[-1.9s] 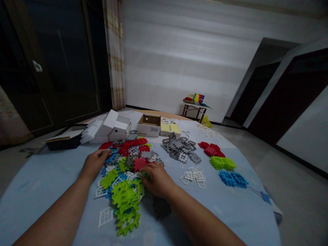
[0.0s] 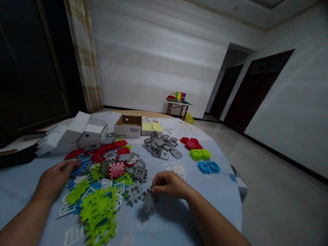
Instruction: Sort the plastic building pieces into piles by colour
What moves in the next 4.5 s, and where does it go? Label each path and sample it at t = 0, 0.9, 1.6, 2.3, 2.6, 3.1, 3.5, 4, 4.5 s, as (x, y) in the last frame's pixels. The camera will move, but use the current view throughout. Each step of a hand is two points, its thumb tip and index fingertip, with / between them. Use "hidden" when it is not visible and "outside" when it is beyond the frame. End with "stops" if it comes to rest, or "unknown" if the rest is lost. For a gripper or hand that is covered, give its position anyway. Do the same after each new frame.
solid grey square piece: (150, 202) (163, 156) (163, 156) (163, 156) (163, 156) (163, 156) (163, 156) hidden hidden
perforated grey square piece: (135, 193) (135, 193) (140, 177) (162, 145) hidden hidden hidden hidden hidden
grey toothed piece: (139, 174) (139, 174) (139, 174) (139, 174) (139, 174) (138, 174) (138, 173) (148, 155) (156, 147)
right hand: (153, 192)/(153, 190) (148, 171)/(146, 169) (147, 177)/(145, 177) (167, 149)/(167, 148) (167, 155)/(166, 153) (138, 186)/(137, 172) (144, 179)/(141, 178) (153, 153)/(154, 155) (159, 146)/(160, 145)

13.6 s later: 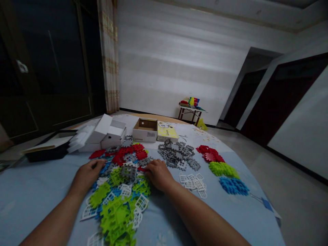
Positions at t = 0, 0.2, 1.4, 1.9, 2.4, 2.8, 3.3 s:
red open frame piece: (143, 169) (150, 169) (192, 158) (213, 149) hidden hidden hidden
right hand: (146, 173)/(144, 172) (155, 168)/(153, 168) (191, 165)/(192, 155) (212, 150)/(217, 145) (190, 156)/(190, 150) (154, 187)/(147, 177) (153, 200)/(145, 182)

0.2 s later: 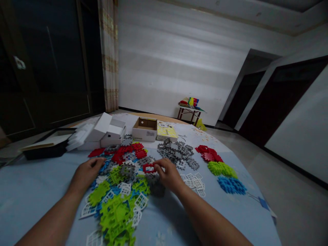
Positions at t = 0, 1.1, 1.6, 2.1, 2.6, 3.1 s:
red open frame piece: (149, 168) (191, 158) (212, 149) hidden hidden hidden
right hand: (155, 167)/(152, 167) (190, 165)/(192, 155) (211, 150)/(216, 145) (189, 156)/(189, 150) (154, 186)/(147, 176) (152, 198)/(144, 181)

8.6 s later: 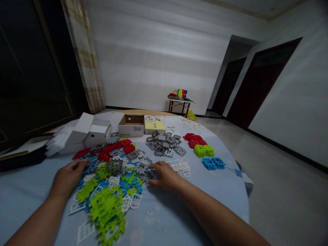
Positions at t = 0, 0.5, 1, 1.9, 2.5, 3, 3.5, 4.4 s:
perforated grey square piece: (148, 176) (156, 178) (165, 139) hidden hidden hidden hidden hidden
perforated grey square piece: (146, 162) (146, 162) (146, 162) (145, 164) (163, 144) stops
left hand: (86, 161)/(88, 162) (87, 161)/(88, 163) (87, 161)/(89, 162) (87, 161)/(89, 162) (87, 161)/(89, 162) (93, 157)/(91, 154) (146, 154)/(145, 153) (137, 151)/(134, 152)
right hand: (149, 184)/(148, 169) (162, 185)/(155, 170) (165, 146)/(167, 135) (146, 169)/(139, 165) (165, 159)/(162, 157) (184, 160)/(181, 159) (187, 159)/(183, 159) (189, 157)/(185, 157)

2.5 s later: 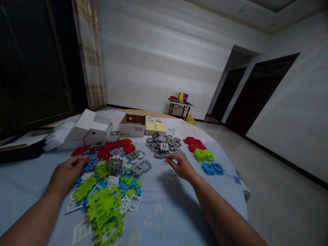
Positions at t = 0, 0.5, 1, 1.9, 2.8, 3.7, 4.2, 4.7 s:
grey lattice piece: (133, 156) (133, 156) (132, 154) (131, 151) (175, 141) stops
white arched window piece: hidden hidden hidden hidden (143, 159) (140, 158) (172, 179) (165, 182)
left hand: (88, 158)/(88, 159) (94, 154)/(92, 151) (147, 155)/(146, 154) (138, 151)/(135, 152) (150, 149)/(146, 147) (144, 157)/(139, 159) (169, 152)/(163, 150) (140, 157)/(139, 156)
right hand: (167, 161)/(164, 159) (185, 163)/(182, 162) (187, 162)/(184, 163) stops

